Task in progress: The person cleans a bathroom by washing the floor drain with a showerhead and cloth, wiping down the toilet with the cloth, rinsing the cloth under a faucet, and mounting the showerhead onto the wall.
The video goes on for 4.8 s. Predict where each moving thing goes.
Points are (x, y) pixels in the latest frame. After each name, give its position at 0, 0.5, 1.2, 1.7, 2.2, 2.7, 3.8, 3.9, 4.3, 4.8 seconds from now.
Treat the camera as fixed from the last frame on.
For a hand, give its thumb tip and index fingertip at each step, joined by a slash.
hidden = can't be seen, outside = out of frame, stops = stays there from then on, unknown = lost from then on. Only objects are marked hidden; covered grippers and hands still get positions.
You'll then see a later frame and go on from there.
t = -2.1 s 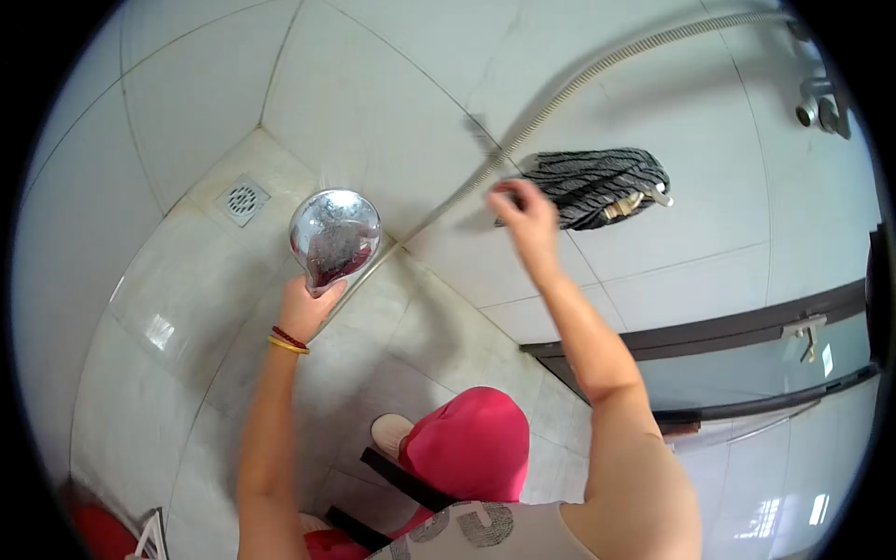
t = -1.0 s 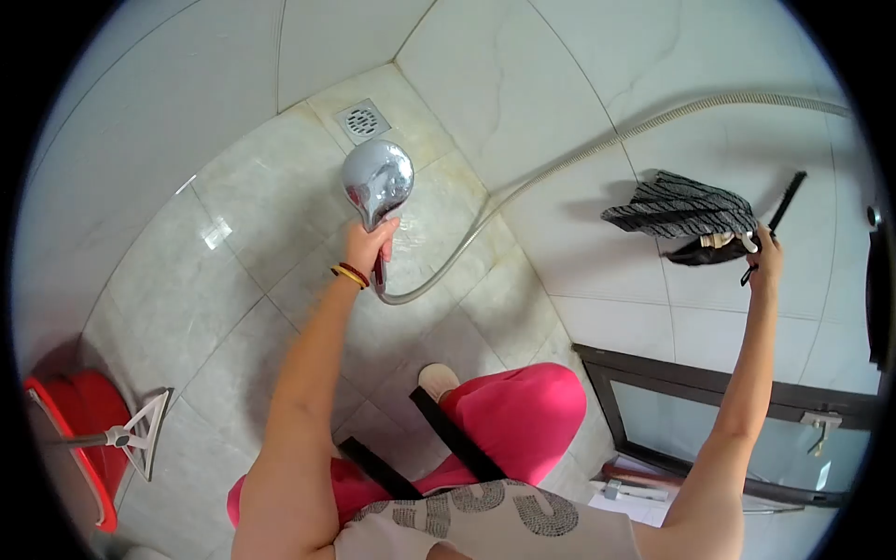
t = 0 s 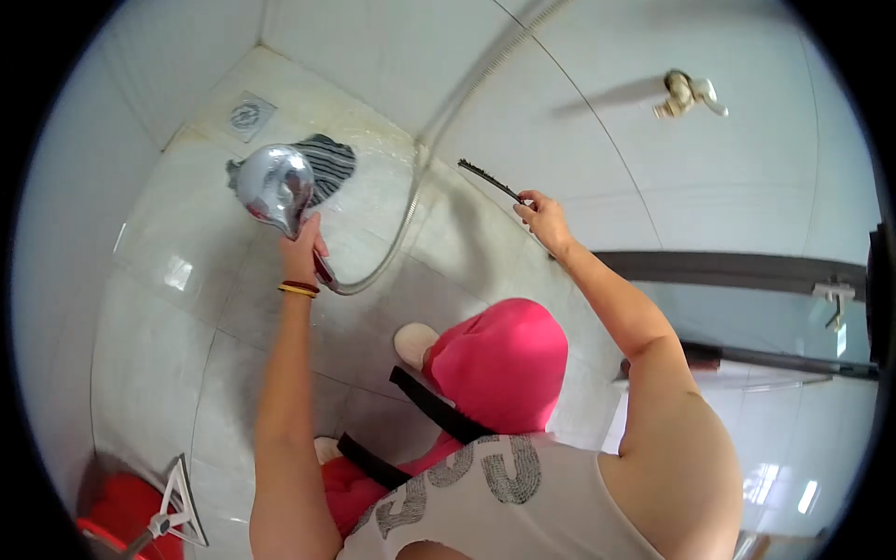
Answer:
chrome handheld showerhead: (277, 189) (297, 202) (263, 197) (264, 200) (280, 198) (254, 218) (212, 241) (210, 236) (190, 240) (216, 246)
grey striped cloth: (319, 167) (319, 167) (315, 143) (281, 139) (276, 130) (259, 147) (217, 186) (170, 195) (141, 206) (221, 204)
thin black cleaning brush: (504, 189) (505, 267) (490, 283) stops
left hand: (315, 213)/(316, 234) (331, 227)/(334, 247) (293, 215)/(295, 225) (296, 220)/(299, 228) (307, 220)/(307, 231) (288, 241)/(289, 251) (251, 253)/(256, 268) (251, 255)/(252, 259) (232, 254)/(237, 261) (258, 256)/(261, 269)
right hand: (516, 202)/(519, 195) (517, 271)/(524, 256) (264, 193)/(264, 178) (306, 130)/(311, 107) (283, 161)/(287, 159) (314, 139)/(320, 139) (290, 164)/(295, 170) (257, 128)/(256, 132) (255, 246)/(234, 236) (254, 166)/(260, 131)

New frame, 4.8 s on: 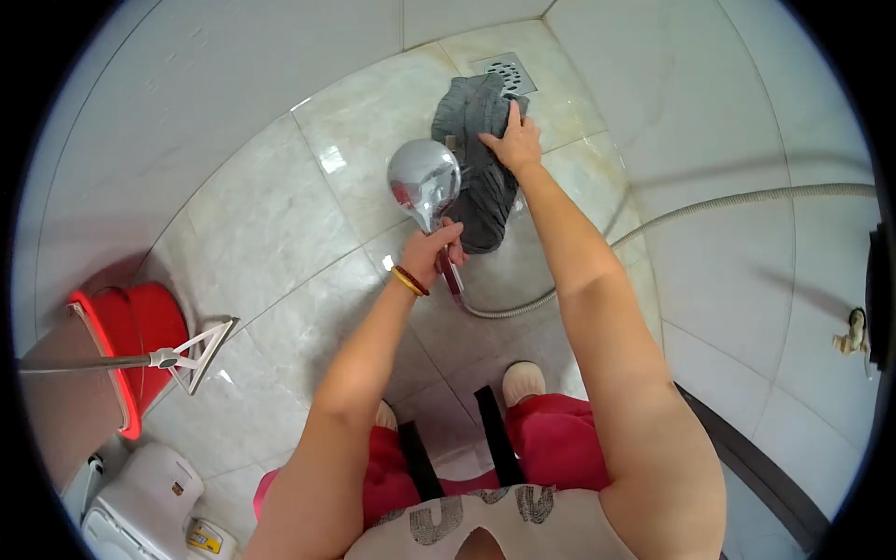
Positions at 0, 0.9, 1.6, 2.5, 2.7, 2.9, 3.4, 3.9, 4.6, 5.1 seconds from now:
chrome handheld showerhead: (424, 182) (452, 171) (477, 187) (485, 182) (491, 177) (483, 184) (488, 178) (481, 179) (468, 179) (452, 185)
grey striped cloth: (479, 157) (496, 209) (526, 205) (541, 188) (526, 153) (517, 192) (527, 179) (497, 240) (559, 166) (507, 245)
left hand: (460, 222)/(455, 234) (470, 214)/(465, 228) (488, 235)/(482, 241) (494, 229)/(489, 234) (498, 224)/(491, 235) (492, 230)/(488, 235) (495, 224)/(489, 229) (492, 221)/(485, 233) (482, 226)/(477, 234) (475, 230)/(468, 235)
right hand: (491, 134)/(513, 107) (459, 169)/(465, 165) (470, 190)/(476, 185) (491, 165)/(497, 161) (519, 147)/(516, 138) (520, 164)/(518, 149) (486, 174)/(490, 164) (486, 247)/(485, 228) (557, 145)/(569, 140) (501, 251)/(504, 217)

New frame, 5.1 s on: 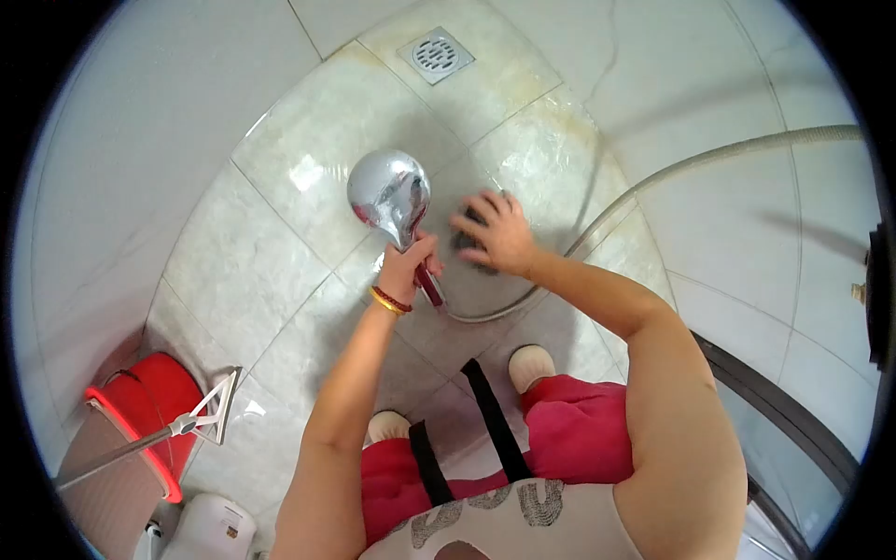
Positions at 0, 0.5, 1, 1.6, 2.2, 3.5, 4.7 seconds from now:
chrome handheld showerhead: (389, 196) (381, 189) (385, 172) (399, 149) (402, 156) (356, 214) (356, 214)
grey striped cloth: (475, 234) (472, 232) (466, 222) (462, 218) (462, 218) (518, 163) (438, 240)
left hand: (429, 233)/(425, 239) (427, 226)/(427, 232) (433, 203)/(439, 187) (450, 173)/(449, 160) (440, 185)/(452, 177) (490, 239)/(442, 137) (420, 199)/(412, 156)
right hand: (468, 243)/(462, 207) (433, 246)/(445, 237) (470, 189)/(470, 158) unknown

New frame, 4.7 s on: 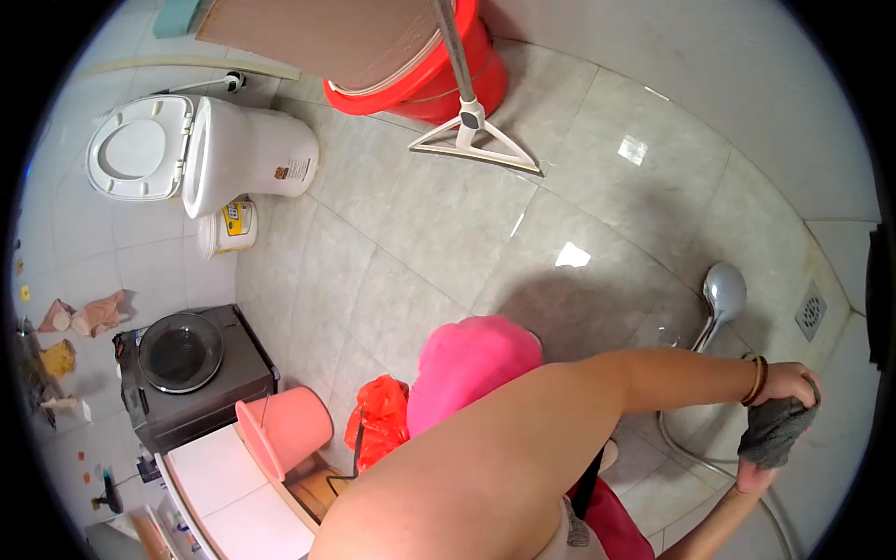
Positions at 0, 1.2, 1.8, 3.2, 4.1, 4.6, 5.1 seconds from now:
grey striped cloth: (777, 426) (792, 443) hidden (610, 280) (608, 278) (426, 341) (165, 409)
thin black cleaning brush: (629, 530) (629, 530) (629, 530) (658, 489) (649, 488) (656, 553) hidden
left hand: (799, 416)/(813, 404) (815, 471)/(813, 469) (772, 391)/(767, 384) (645, 296)/(631, 283) (646, 286)/(630, 277) (586, 321)/(561, 307) (166, 376)/(171, 364)
right hand: (796, 428)/(790, 407) (764, 460)/(768, 447) (729, 373)/(730, 360) (666, 479)/(672, 485) (658, 481)/(668, 482) (664, 545)/(669, 540) unknown

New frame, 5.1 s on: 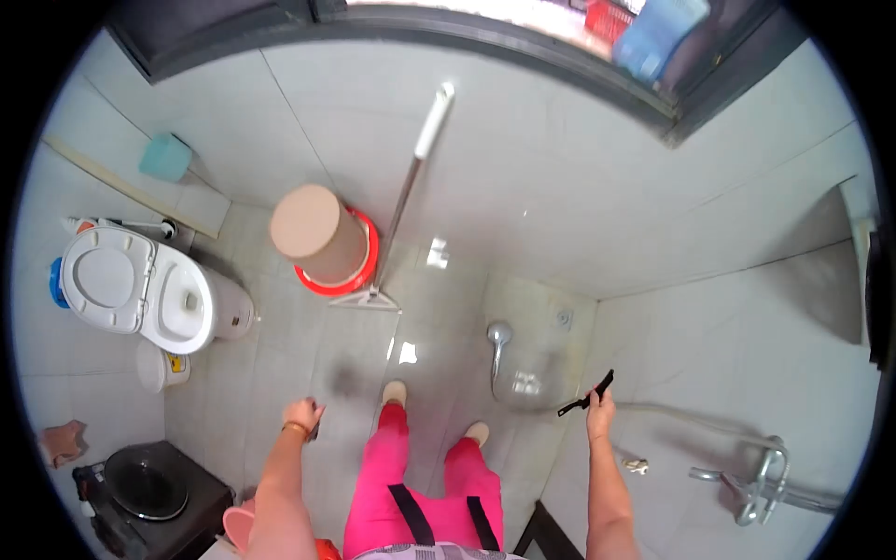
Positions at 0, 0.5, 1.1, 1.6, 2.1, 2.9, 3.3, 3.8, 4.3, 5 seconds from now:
grey striped cloth: (314, 427) (236, 449) (244, 503) (260, 440) (402, 242) (489, 202) (480, 204) (597, 122) (526, 108) (327, 65)
thin black cleaning brush: (589, 396) (624, 268) (521, 9) outside stops
left hand: (323, 403)/(313, 405) (232, 415)/(227, 418) (215, 461)/(217, 476) (231, 400)/(229, 411) (387, 248)/(374, 199) (504, 165)/(493, 155) (491, 115)/(487, 122) (586, 81)/(566, 87) (502, 42)/(499, 53) (317, 42)/(307, 54)
right hand: (595, 390)/(595, 386) (617, 252)/(614, 214) outside outside (420, 204)/(406, 212) (575, 195)/(567, 182) (572, 209)/(560, 181) (643, 85)/(651, 72) (553, 38)/(553, 42) outside

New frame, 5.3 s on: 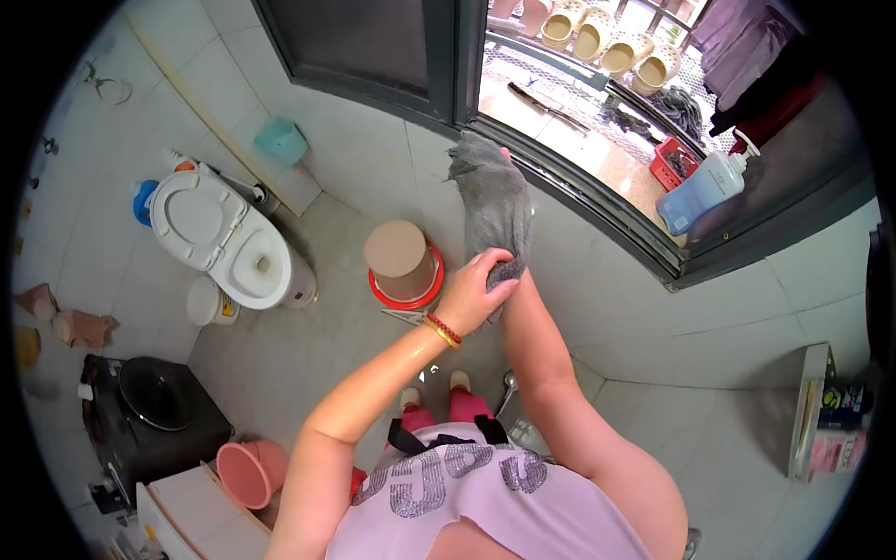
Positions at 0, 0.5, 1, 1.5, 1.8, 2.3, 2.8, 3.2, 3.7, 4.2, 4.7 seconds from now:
grey striped cloth: (493, 207) (489, 287) (532, 290) (640, 271) (613, 272) (477, 197) (367, 167) (284, 191) (273, 233) (265, 233) (259, 224)
left hand: (513, 278)/(507, 253) (486, 298)/(478, 279) (539, 324)/(540, 299) (623, 303)/(618, 286) (592, 293)/(590, 277) (460, 217)/(468, 209) (326, 218)/(342, 199) (260, 218)/(267, 207) (257, 237)/(262, 236) (255, 239)/(258, 242) (264, 220)/(265, 220)
right hand: (507, 163)/(490, 148) (519, 231)/(508, 230) (575, 264)/(556, 247) (650, 246)/(660, 252) (636, 234)/(646, 242) (520, 151)/(526, 153) (406, 137)/(397, 129) (311, 184)/(301, 184) (290, 219)/(287, 224) (273, 205)/(279, 203) (254, 212)/(263, 209)

